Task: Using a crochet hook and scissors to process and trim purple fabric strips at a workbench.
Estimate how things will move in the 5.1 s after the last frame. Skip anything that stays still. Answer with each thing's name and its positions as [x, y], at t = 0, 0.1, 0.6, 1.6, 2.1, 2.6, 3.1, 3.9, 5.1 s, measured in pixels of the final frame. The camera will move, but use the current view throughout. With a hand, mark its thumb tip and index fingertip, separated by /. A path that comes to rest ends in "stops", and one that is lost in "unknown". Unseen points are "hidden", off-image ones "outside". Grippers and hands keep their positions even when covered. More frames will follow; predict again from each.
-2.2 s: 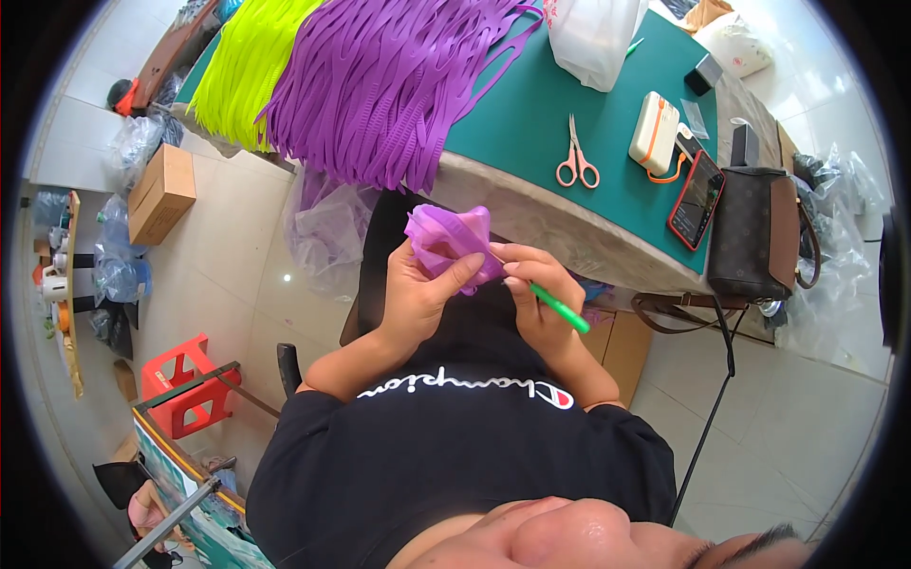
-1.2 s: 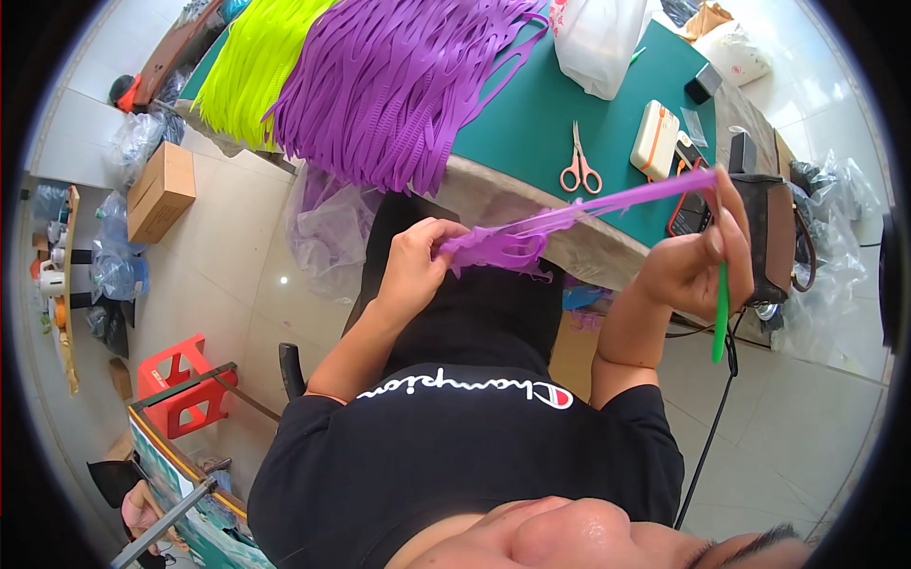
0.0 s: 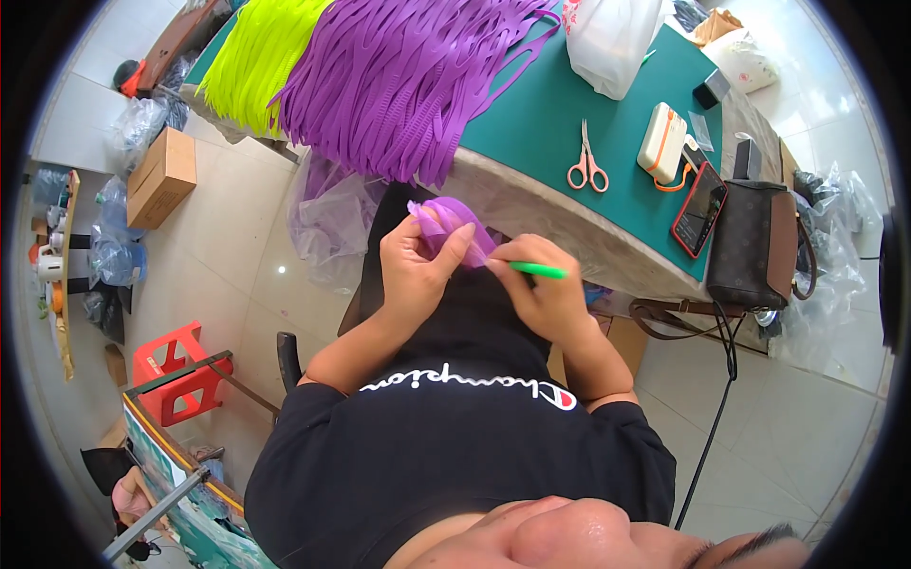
green-handled crochet hook: [530, 267] [588, 262] [713, 287] [596, 231] [599, 134] [589, 241] [579, 273] [571, 276] [703, 282]
purple slotted strap: [448, 228] [454, 228] [595, 257] [486, 184] [490, 182] [468, 211] [486, 236] [471, 229] [464, 247]
bunch of thin purple trimmings: [474, 248] [483, 250] [486, 243] [386, 256] [386, 256] [386, 256] [386, 256] [386, 256] [588, 219]
left hand: [467, 234]/[462, 222] [470, 231]/[467, 220] [407, 207]/[409, 196] [518, 275]/[497, 231] [504, 268]/[515, 246] [472, 236]/[485, 223] [477, 236]/[491, 213] [488, 251]/[482, 201] [443, 240]/[449, 205]
right hand: [500, 262]/[503, 251] [521, 248]/[521, 246] [708, 265]/[698, 265] [498, 191]/[562, 200] [480, 89]/[542, 105] [540, 218]/[520, 205] [543, 261]/[531, 249] [533, 260]/[525, 253] [697, 228]/[700, 216]

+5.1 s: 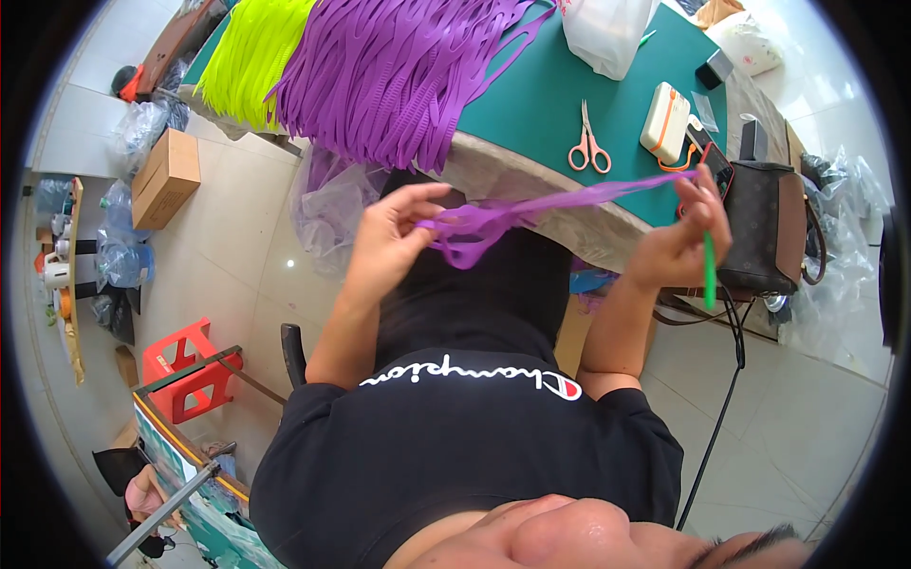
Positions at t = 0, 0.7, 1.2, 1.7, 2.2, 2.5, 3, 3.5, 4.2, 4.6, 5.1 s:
green-handled crochet hook: [709, 262] [583, 235] [603, 291] [698, 376] [620, 302] [626, 302] [637, 303] [701, 227] [662, 122] outside [539, 11]
purple slotted strap: [463, 232] [397, 177] [341, 195] [359, 180] [393, 200] [414, 203] [438, 213] [486, 271] [499, 141] [400, 0] [382, 49]
bunch of thin purple trimmings: [584, 196] [539, 252] [566, 253] [700, 326] [620, 266] [583, 277] hidden hidden hidden hidden hidden
left hand: [441, 225]/[446, 190] [342, 181]/[373, 160] [290, 183]/[311, 173] [305, 182]/[327, 168] [334, 196]/[356, 191] [362, 196]/[382, 192] [392, 201]/[409, 203] [449, 266]/[464, 264] [428, 211]/[439, 197] [362, 109]/[374, 95] [326, 176]/[327, 177]
right hand: [700, 205]/[704, 193] [562, 246]/[557, 247] [593, 263]/[601, 271] [714, 331]/[713, 354] [626, 279]/[627, 284] [594, 273]/[596, 269] [611, 279]/[610, 291] [687, 192]/[693, 204] [587, 85]/[633, 97] outside outside/[515, 0]

